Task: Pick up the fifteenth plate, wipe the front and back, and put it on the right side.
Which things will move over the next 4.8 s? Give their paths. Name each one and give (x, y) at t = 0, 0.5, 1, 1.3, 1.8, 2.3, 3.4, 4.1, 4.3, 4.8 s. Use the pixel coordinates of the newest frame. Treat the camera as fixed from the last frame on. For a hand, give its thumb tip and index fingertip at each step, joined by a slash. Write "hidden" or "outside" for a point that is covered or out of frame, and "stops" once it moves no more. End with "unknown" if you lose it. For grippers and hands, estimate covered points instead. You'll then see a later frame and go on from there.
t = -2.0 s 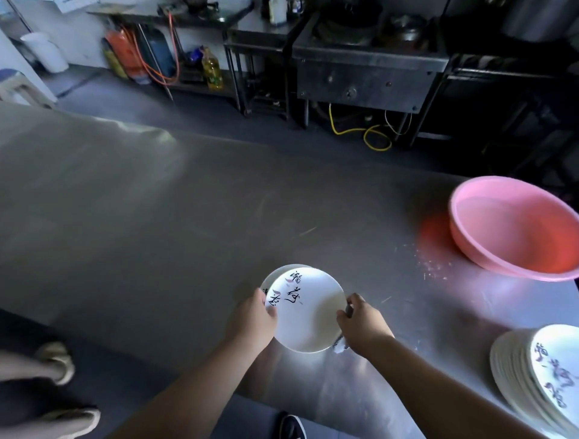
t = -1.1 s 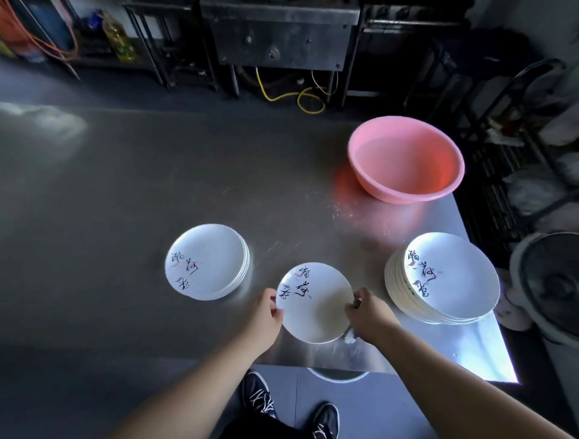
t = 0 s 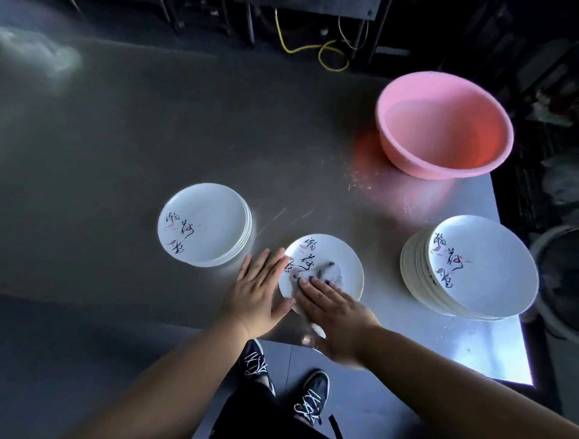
white plate with calligraphy: (321, 274) (321, 275) (319, 274) (321, 278) (320, 278) (318, 276) (308, 279) (307, 269) (310, 269) (311, 260)
gray wiping cloth: (326, 276) (329, 272) (346, 265) (350, 285) (350, 256) (354, 268) (346, 272) (348, 265) (345, 280) (341, 270)
left hand: (290, 296)/(284, 258) (290, 296)/(283, 258) (289, 296)/(283, 257) (287, 297)/(284, 257) (285, 297)/(283, 256) (292, 300)/(280, 263) (301, 316)/(294, 288) (298, 306)/(299, 290) (310, 312)/(300, 287) (293, 298)/(293, 281)
right hand: (299, 335)/(303, 294) (304, 325)/(311, 287) (316, 305)/(330, 273) (333, 344)/(339, 305) (341, 304)/(338, 263) (336, 307)/(341, 272) (327, 308)/(334, 270) (329, 302)/(334, 272) (325, 319)/(330, 285) (332, 304)/(330, 276)

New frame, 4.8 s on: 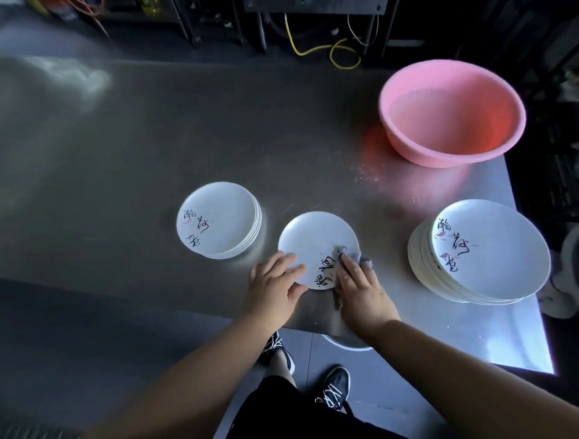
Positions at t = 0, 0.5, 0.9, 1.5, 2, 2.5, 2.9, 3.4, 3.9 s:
white plate with calligraphy: (318, 251) (319, 248) (319, 249) (322, 181) (339, 119) (359, 53) (393, 25) (404, 9) outside
gray wiping cloth: (349, 260) (352, 271) (355, 275) (395, 186) (333, 72) (379, 51) (452, 7) (473, 17) outside
left hand: (302, 287)/(302, 271) (301, 280)/(296, 256) (298, 247)/(284, 248) (282, 176)/(291, 157) (289, 119)/(297, 86) (304, 54)/(304, 12) (318, 39)/outside (318, 18)/outside (331, 6)/outside
right hand: (341, 293)/(339, 266) (355, 261)/(352, 261) (355, 245)/(352, 265) (394, 177)/(386, 176) (284, 167)/(317, 93) (323, 183)/(358, 76) (369, 140)/(418, 32) (460, 88)/outside (477, 54)/outside

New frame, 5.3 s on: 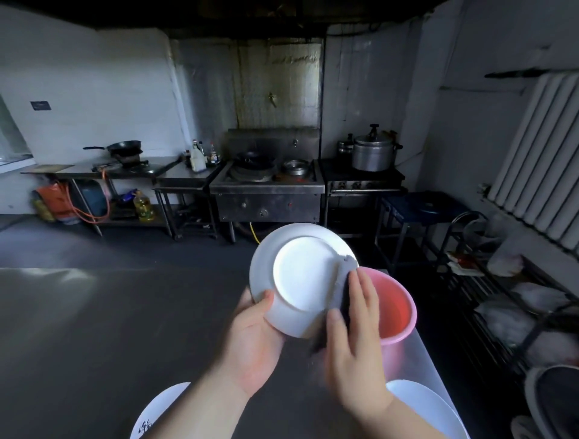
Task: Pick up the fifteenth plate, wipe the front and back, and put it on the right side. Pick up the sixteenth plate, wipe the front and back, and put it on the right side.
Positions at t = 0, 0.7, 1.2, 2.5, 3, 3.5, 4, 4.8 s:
white plate with calligraphy: (304, 281) (295, 287) (310, 283) (412, 418) (419, 416) (409, 431) (411, 436) (431, 431)
white plate with calligraphy: (158, 408) (158, 408) (158, 408) (158, 408) (158, 408) (158, 408) (158, 408) (181, 430)
gray wiping cloth: (340, 288) (327, 285) (355, 272) outside outside (465, 415) (462, 402) (246, 406)
left hand: (279, 291)/(282, 267) (268, 296)/(271, 269) (286, 281)/(296, 261) (399, 397)/(405, 375) (388, 370)/(392, 389) (387, 411)/(376, 391) (384, 413)/(368, 390) (155, 432)/(143, 427)
right hand: (334, 310)/(348, 272) (320, 306)/(338, 266) (355, 281)/(354, 256) (483, 406)/outside (485, 403)/(482, 425) (474, 426)/(456, 415) (461, 407)/(473, 413) (237, 398)/(254, 415)

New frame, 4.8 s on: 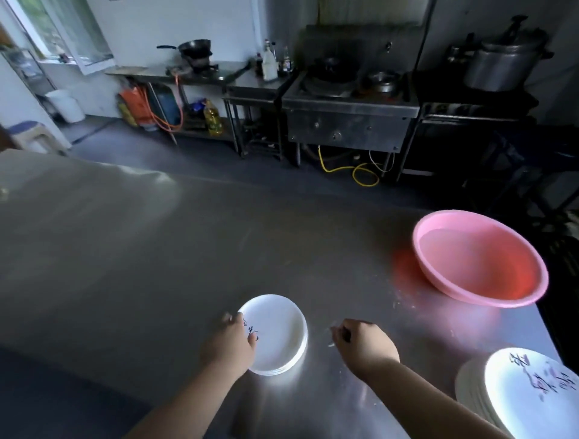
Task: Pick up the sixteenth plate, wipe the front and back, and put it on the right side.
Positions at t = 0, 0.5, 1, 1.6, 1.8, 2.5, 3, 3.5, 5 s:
white plate with calligraphy: (270, 332) (272, 334) (308, 347) (359, 390) (358, 386) (361, 386) (360, 385) (360, 387) (361, 394)
gray wiping cloth: (342, 334) (304, 327) (346, 376) (412, 419) (416, 392) (360, 354) (367, 369) (373, 386) (390, 383)
left hand: (252, 332)/(241, 324) (235, 332)/(232, 329) (270, 342)/(275, 329) (323, 389)/(332, 376) (329, 395)/(327, 368) (333, 407)/(325, 366) (333, 406)/(326, 366) (331, 405)/(325, 367) (331, 410)/(328, 372)
right hand: (334, 325)/(349, 344) (299, 331)/(307, 332) (348, 358)/(346, 356) (408, 407)/(409, 407) (404, 386)/(411, 392) (342, 399)/(350, 356) (345, 421)/(354, 375) outside/(365, 391) (381, 433)/(388, 394)

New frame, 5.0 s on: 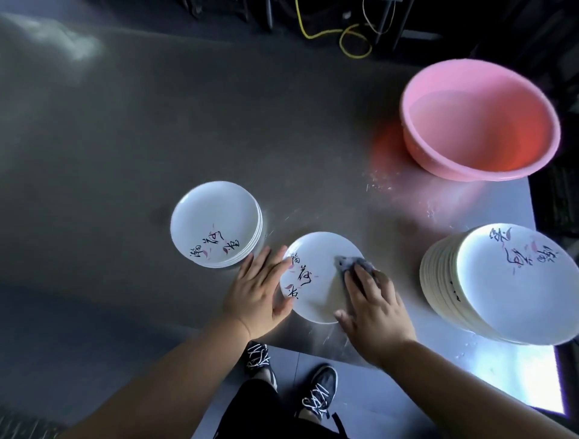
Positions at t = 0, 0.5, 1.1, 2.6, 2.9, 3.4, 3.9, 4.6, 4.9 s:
white plate with calligraphy: (324, 277) (322, 271) (313, 278) (318, 277) (317, 273) (312, 211) (331, 171) (323, 151) (315, 137)
gray wiping cloth: (353, 267) (359, 263) (346, 250) (369, 318) (349, 302) (406, 204) (332, 121) (392, 60) (378, 112)
left hand: (288, 295)/(287, 260) (295, 296)/(287, 261) (296, 317)/(303, 302) (291, 282)/(275, 272) (297, 262)/(278, 270) (271, 199)/(279, 176) (284, 155)/(294, 130) (266, 137)/(278, 105) (259, 128)/(268, 93)
right hand: (338, 312)/(349, 277) (331, 295)/(351, 261) (333, 285)/(340, 248) (363, 288)/(372, 286) (358, 273)/(361, 288) (417, 208)/(398, 199) (274, 238)/(315, 141) (312, 160)/(369, 81) (300, 198)/(359, 126)

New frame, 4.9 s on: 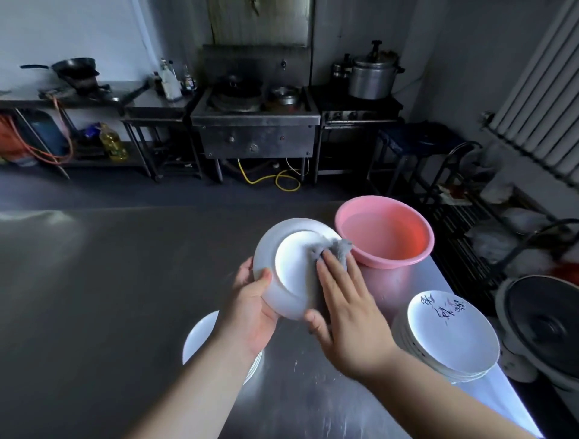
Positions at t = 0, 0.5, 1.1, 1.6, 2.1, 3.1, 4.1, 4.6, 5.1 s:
white plate with calligraphy: (302, 269) (302, 266) (324, 263) (316, 259) (333, 262) (325, 267) (394, 306) (461, 309) (465, 324)
gray wiping cloth: (331, 253) (340, 259) (362, 230) (354, 236) (367, 230) (360, 237) (434, 300) (525, 333) (517, 318)
left hand: (271, 270)/(271, 251) (268, 267)/(268, 248) (276, 243)/(296, 235) (283, 262)/(291, 245) (293, 251)/(309, 243) (301, 275)/(300, 243) (379, 315)/(373, 281) (445, 299)/(431, 281) (423, 313)/(424, 316)
right hand: (306, 304)/(323, 260) (335, 277)/(340, 240) (370, 239)/(348, 212) (354, 250)/(359, 220) (377, 237)/(364, 218) (371, 243)/(361, 229) (433, 277)/(425, 288) (504, 289)/(515, 329) (513, 318)/(507, 306)

